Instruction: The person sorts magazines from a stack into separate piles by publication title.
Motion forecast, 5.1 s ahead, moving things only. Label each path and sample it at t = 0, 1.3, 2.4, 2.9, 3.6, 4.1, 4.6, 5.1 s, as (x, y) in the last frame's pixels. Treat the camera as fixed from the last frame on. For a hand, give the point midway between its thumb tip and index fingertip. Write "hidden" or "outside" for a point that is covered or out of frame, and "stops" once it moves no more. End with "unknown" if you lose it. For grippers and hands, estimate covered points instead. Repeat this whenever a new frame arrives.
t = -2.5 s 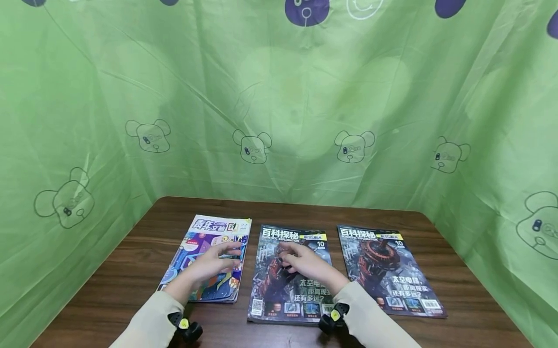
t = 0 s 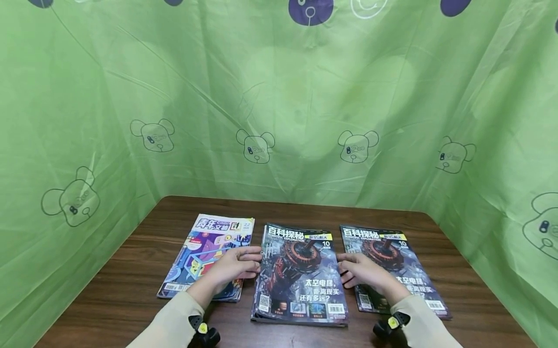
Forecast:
dark science magazine with red machine cover: (300, 271) (303, 266) (321, 263) (342, 261) (371, 262) (390, 265) stops
left hand: (257, 259) (262, 258) (279, 256) (300, 257) (328, 258) (350, 265) (356, 261) (356, 263)
right hand: (338, 264) (338, 256) (357, 253) (376, 253) (402, 253) unknown

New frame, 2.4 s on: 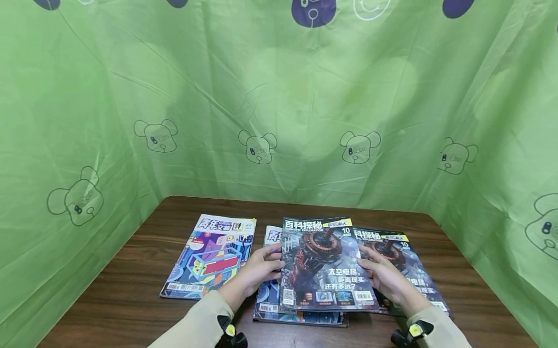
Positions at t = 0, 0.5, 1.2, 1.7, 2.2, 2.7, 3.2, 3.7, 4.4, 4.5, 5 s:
dark science magazine with red machine cover: (323, 263) (344, 262) (373, 262) (392, 265) (397, 266) (394, 268) stops
left hand: (281, 256) (302, 257) (330, 259) (352, 265) (358, 262) (358, 264) (360, 264) (361, 267) (360, 266) (360, 265) (355, 262)
right hand: (359, 254) (378, 254) (404, 254) unknown

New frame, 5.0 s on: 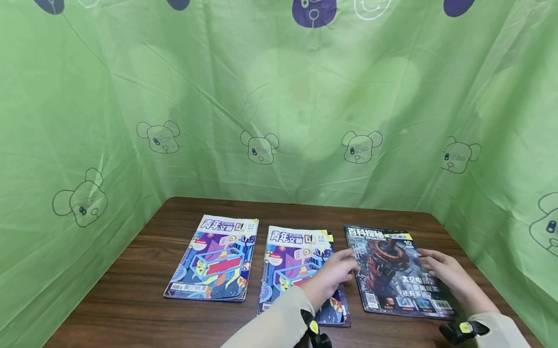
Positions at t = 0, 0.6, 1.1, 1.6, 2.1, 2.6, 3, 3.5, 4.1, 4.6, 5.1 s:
colorful cartoon-cover magazine: (301, 275) (301, 275) (301, 275) (301, 275) (301, 275) (301, 275) (301, 275) (302, 273) (308, 274) (312, 275) (313, 274)
left hand: (358, 262) (343, 257) (326, 254) (306, 251) (289, 251) (272, 251) (264, 255) (263, 256) (270, 258) (274, 259) (276, 260)
right hand: (423, 255) (396, 253) (375, 251) (358, 253) (349, 254) (345, 255) (345, 255) (342, 259) (343, 259) (345, 257) (345, 254)

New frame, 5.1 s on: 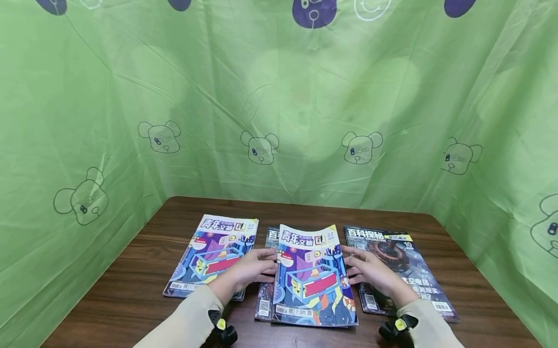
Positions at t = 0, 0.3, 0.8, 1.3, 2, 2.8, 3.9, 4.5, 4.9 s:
colorful cartoon-cover magazine: (312, 275) (312, 274) (312, 273) (310, 270) (308, 264) (297, 259) (261, 257) (242, 256) (231, 252)
left hand: (275, 260) (277, 263) (277, 264) (275, 262) (272, 257) (261, 253) (226, 248) (206, 246) (196, 245)
right hand: (345, 255) (344, 257) (344, 259) (344, 257) (343, 256) (331, 251) (295, 253) (275, 251) (264, 248)

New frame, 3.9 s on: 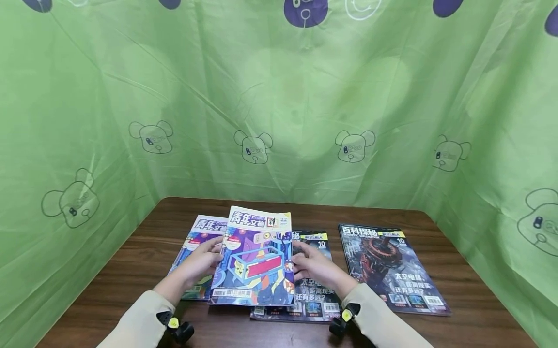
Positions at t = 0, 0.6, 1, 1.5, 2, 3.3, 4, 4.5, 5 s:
colorful cartoon-cover magazine: (256, 256) (237, 256) (225, 253) (214, 253) stops
left hand: (221, 248) (201, 247) (190, 245) (180, 245) (177, 244) (176, 248) (177, 246) (185, 242) (200, 243)
right hand: (290, 252) (270, 250) (259, 247) (246, 247) (243, 249) (243, 254) (248, 252) (251, 251) (260, 247)

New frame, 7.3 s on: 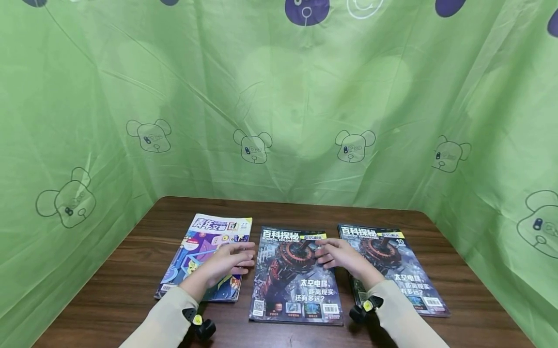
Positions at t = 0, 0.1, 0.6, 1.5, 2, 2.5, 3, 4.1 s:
dark science magazine with red machine cover: (295, 274) (295, 274) (295, 274) (295, 274) (295, 271) (296, 271) (296, 267) (300, 257)
left hand: (250, 251) (250, 252) (251, 254) (252, 255) (254, 257) (260, 258) (260, 254) (262, 248)
right hand: (319, 246) (322, 247) (332, 250) (336, 257) (335, 257) (335, 257) (335, 256) (337, 251)

